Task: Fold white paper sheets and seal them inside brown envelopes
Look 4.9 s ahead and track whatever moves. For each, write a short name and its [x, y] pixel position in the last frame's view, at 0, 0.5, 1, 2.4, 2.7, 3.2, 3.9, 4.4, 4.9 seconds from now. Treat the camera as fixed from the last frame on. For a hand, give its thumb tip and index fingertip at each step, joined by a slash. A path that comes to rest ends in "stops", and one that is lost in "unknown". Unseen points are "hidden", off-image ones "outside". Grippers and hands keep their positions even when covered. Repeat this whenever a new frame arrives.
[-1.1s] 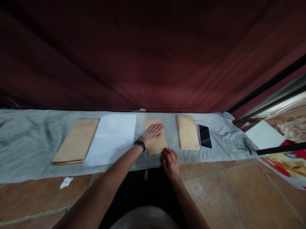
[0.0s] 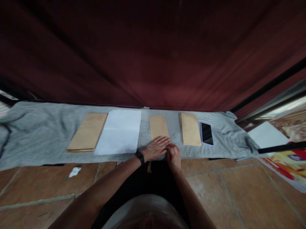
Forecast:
left hand: [167, 151]/[171, 143] [165, 159]/[167, 148] [165, 159]/[167, 148] [165, 160]/[167, 148] [165, 159]/[166, 149] [161, 157]/[163, 147] [155, 158]/[157, 148] [154, 157]/[156, 148] [153, 156]/[157, 147]
right hand: [168, 151]/[165, 146] [169, 151]/[165, 144] [164, 138]/[160, 132] [156, 128]/[156, 121] [159, 137]/[157, 130] [165, 147]/[165, 138] [166, 154]/[165, 144] [169, 145]/[169, 142] [165, 140]/[166, 144]

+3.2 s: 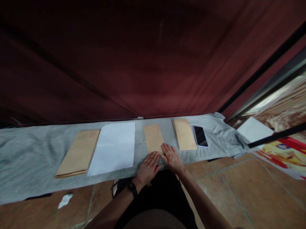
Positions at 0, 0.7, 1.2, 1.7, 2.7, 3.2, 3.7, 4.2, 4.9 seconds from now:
brown envelope: [154, 139] [154, 139] [154, 139] [154, 139] [185, 134] stops
left hand: [160, 166]/[161, 156] [154, 169]/[154, 158] [152, 168]/[154, 158] [151, 168]/[154, 157] [151, 168]/[154, 158] [152, 168]/[154, 158] [152, 169]/[153, 159] [149, 170]/[151, 159] [128, 165]/[127, 158]
right hand: [163, 156]/[162, 146] [164, 162]/[162, 153] [166, 154]/[166, 150] [162, 149]/[163, 153] [193, 146]/[193, 150] [192, 145]/[192, 149] [192, 147]/[192, 151] [185, 153]/[185, 153] [183, 154]/[183, 153]

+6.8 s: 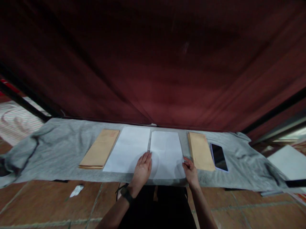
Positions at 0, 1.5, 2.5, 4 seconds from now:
left hand: [150, 162]/[152, 154] [164, 139]/[162, 133] [169, 165]/[171, 157] [170, 162]/[167, 151]
right hand: [183, 162]/[182, 159] [181, 169]/[180, 160] [180, 165]/[178, 160] [154, 139]/[153, 134]

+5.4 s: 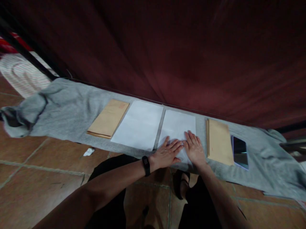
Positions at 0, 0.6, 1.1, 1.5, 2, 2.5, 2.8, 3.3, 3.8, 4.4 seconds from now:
white paper sheet: [177, 135] [177, 135] [177, 135] [177, 135] [179, 131] [179, 134] [180, 129] [178, 127] stops
left hand: [181, 161]/[184, 148] [174, 162]/[178, 149] [166, 149]/[171, 149] [162, 150]/[171, 143] [164, 145]/[167, 146] [164, 139]/[162, 141] [166, 129]/[165, 132] [164, 125]/[162, 128] [165, 122]/[162, 124] [165, 121]/[162, 122]
right hand: [185, 143]/[185, 133] [180, 149]/[180, 138] [184, 165]/[180, 147] [190, 160]/[183, 148] [193, 156]/[187, 151] [194, 148]/[192, 151] [197, 136]/[192, 138] [193, 133]/[193, 135] [192, 129]/[193, 132] [192, 128]/[194, 131]

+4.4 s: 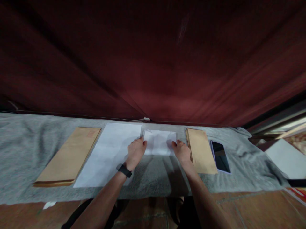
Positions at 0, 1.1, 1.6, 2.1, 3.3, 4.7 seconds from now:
left hand: [145, 142]/[143, 143] [145, 141]/[143, 141] [145, 140]/[142, 140] [145, 140]/[142, 140] [146, 140]/[143, 138] [156, 148]/[159, 138]
right hand: [174, 143]/[177, 145] [174, 142]/[178, 141] [174, 141]/[177, 140] [170, 139]/[172, 134] [161, 145]/[163, 137] [154, 145]/[154, 136]

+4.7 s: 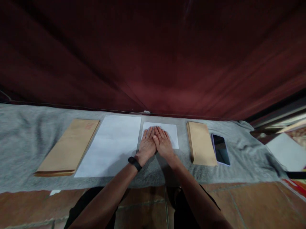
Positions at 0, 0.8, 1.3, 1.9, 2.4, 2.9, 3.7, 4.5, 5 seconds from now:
left hand: [156, 141]/[160, 131] [153, 137]/[150, 128] [163, 151]/[164, 139] [157, 155]/[153, 142] [157, 150]/[157, 138] [159, 147]/[160, 136] [158, 139]/[158, 129] [154, 136]/[151, 127] [159, 133]/[159, 125]
right hand: [155, 138]/[154, 128] [169, 137]/[173, 129] [160, 145]/[161, 135] [165, 152]/[170, 141] [169, 145]/[173, 136] [160, 145]/[162, 136] [165, 138]/[167, 130] [166, 138]/[173, 130] [162, 132]/[162, 126]

